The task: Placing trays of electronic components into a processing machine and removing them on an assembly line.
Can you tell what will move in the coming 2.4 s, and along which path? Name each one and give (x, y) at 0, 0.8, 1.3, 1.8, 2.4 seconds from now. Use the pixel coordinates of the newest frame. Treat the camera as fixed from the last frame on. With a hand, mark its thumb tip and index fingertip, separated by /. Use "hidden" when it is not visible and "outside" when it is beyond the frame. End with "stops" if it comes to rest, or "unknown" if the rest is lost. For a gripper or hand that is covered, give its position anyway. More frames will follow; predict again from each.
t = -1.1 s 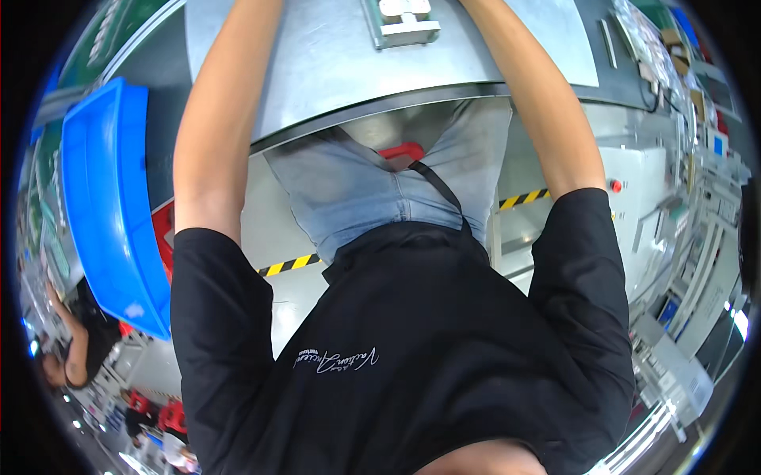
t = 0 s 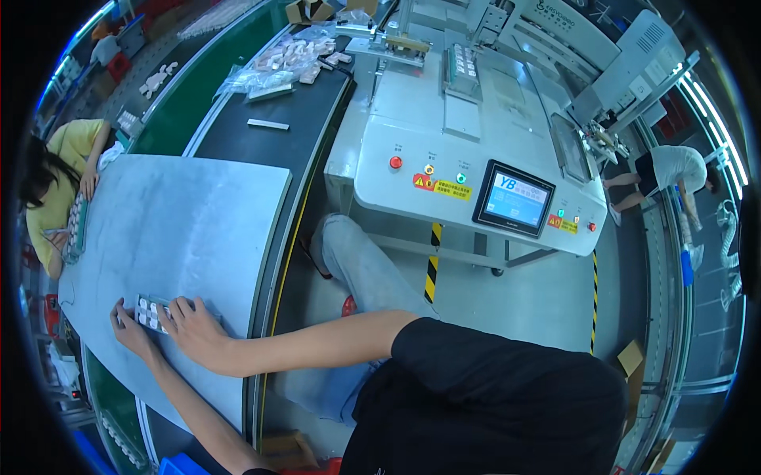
green tray of white components: (159, 315) (466, 218) (584, 159) (583, 152) (580, 140)
right hand: (184, 330)/(165, 300) (482, 249)/(487, 206) (578, 180)/(600, 174) (575, 167)/(598, 160) (578, 152)/(598, 150)

